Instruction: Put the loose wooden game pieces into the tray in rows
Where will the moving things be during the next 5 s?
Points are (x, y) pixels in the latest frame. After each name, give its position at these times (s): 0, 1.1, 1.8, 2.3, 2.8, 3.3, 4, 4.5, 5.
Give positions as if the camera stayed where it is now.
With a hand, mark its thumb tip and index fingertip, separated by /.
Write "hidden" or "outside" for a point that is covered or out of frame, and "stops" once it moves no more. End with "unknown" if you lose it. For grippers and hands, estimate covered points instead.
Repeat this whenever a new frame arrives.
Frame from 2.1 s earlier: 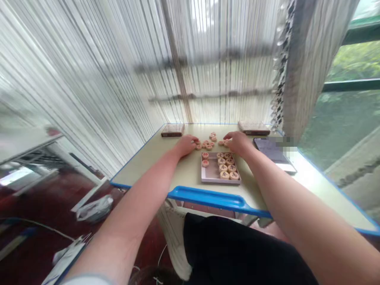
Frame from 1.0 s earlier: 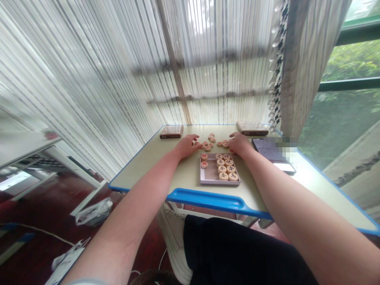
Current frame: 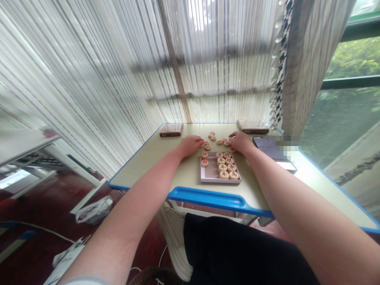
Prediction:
left hand: (204, 141)/(204, 142) (195, 144)/(197, 140) (196, 144)/(199, 143) (194, 142)/(198, 142) (204, 134)/(206, 133) (209, 135)/(210, 136) (199, 138)/(205, 138) (204, 138)/(204, 137) (207, 134)/(202, 134)
right hand: (228, 140)/(228, 139) (224, 144)/(226, 139) (237, 144)/(241, 141) (233, 147)/(234, 143) (229, 138)/(228, 134) (230, 136)/(229, 134) (230, 138)/(228, 136) (230, 138)/(226, 137) (232, 132)/(230, 133)

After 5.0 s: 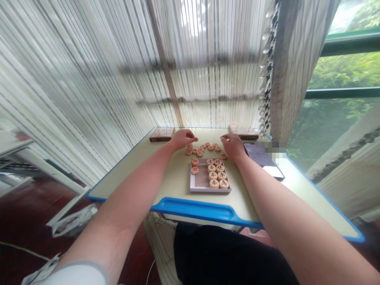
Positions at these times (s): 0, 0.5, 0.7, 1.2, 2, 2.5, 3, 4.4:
round wooden piece with red character: (195, 139) (195, 149) (196, 150) (195, 164) stops
left hand: (198, 140)/(193, 139) (196, 149)/(195, 148) (196, 153)/(196, 151) (185, 144)/(185, 143) (184, 144)/(184, 143) (185, 145)/(184, 145) stops
right hand: (223, 138)/(221, 139) (197, 152)/(194, 148) (197, 152)/(195, 151) (196, 168)/(197, 163) (196, 170)/(196, 167) (206, 151)/(204, 149) (214, 150)/(210, 150) (213, 151)/(218, 150)

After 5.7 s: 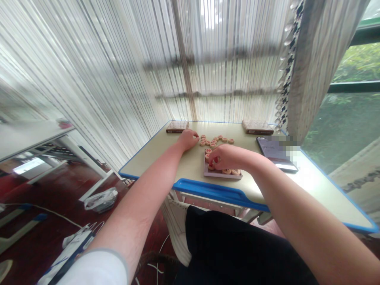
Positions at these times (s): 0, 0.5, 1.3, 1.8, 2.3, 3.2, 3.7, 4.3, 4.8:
left hand: (199, 138)/(198, 138) (199, 138)/(199, 138) (199, 139)/(199, 138) (200, 139)/(199, 139) (200, 139)/(200, 138) (202, 140)/(202, 139) (201, 138)/(206, 137) (209, 144)/(207, 141) (209, 143)/(209, 141)
right hand: (216, 167)/(211, 168) (212, 167)/(211, 165) (211, 165)/(207, 165) (210, 166)/(208, 166) (232, 141)/(233, 137) (225, 140)/(226, 140) (226, 139)/(226, 136) (224, 140)/(224, 138) (226, 142)/(224, 139)

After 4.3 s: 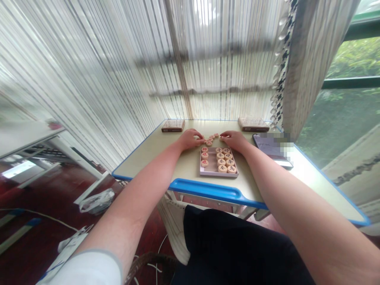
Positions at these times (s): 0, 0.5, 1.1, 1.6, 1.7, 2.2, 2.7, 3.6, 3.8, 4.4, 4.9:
round wooden piece with red character: hidden hidden hidden hidden (208, 140) (208, 140) (207, 140) (204, 131) (205, 131) (208, 134) (204, 157)
left hand: (205, 142)/(203, 139) (205, 141)/(205, 139) (207, 143)/(209, 141) (206, 139)/(212, 140) (207, 140)/(211, 141) (209, 139)/(211, 141) (206, 142)/(209, 141) (205, 131)/(204, 128) (207, 131)/(205, 127) (209, 133)/(209, 131) (194, 127)/(194, 128)
right hand: (221, 138)/(220, 136) (223, 140)/(220, 137) (229, 138)/(224, 133) (225, 138)/(222, 135) (225, 138)/(221, 135) (222, 140)/(221, 136) (220, 140)/(220, 139) (213, 136)/(210, 131) (212, 136)/(209, 129) (210, 135)/(209, 132) (207, 159)/(206, 154)

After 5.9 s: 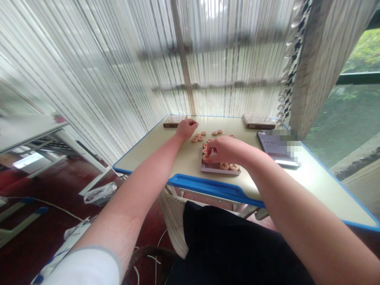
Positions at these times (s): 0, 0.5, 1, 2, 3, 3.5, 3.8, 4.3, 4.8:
round wooden piece with red character: hidden hidden (231, 136) (231, 137) (204, 161) (204, 169) (204, 167) stops
left hand: (197, 125)/(198, 126) (198, 125)/(198, 127) (203, 135)/(203, 134) (199, 132)/(202, 132) (197, 134)/(195, 132) (191, 137)/(191, 136) (192, 137)/(192, 137) (193, 138)/(193, 138) (194, 138)/(195, 139)
right hand: (206, 161)/(210, 156) (207, 159)/(209, 153) (238, 140)/(236, 133) (230, 138)/(230, 137) (207, 165)/(202, 159) (203, 169)/(202, 167) (204, 168)/(202, 166) (205, 169)/(201, 169) (210, 166)/(208, 167)

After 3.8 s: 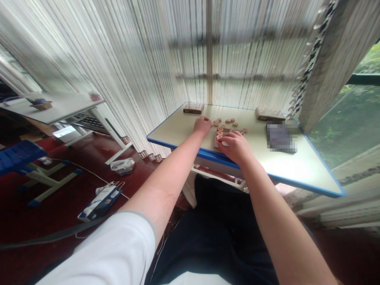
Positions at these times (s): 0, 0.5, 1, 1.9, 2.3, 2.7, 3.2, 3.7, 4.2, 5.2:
left hand: (209, 121)/(209, 121) (210, 121)/(210, 122) (211, 122)/(211, 123) (212, 122)/(211, 124) (212, 122)/(213, 123) (213, 123)/(214, 121) (213, 125)/(213, 123) (212, 125)/(215, 125) (215, 123)/(216, 122) (218, 118)/(219, 118)
right hand: (219, 142)/(217, 142) (220, 142)/(216, 143) (224, 141)/(221, 143) (223, 143)/(220, 142) (235, 132)/(230, 129) (248, 121)/(244, 116) (244, 126)/(241, 125) (245, 127)/(240, 126) (248, 127)/(243, 122) (241, 124)/(238, 125)

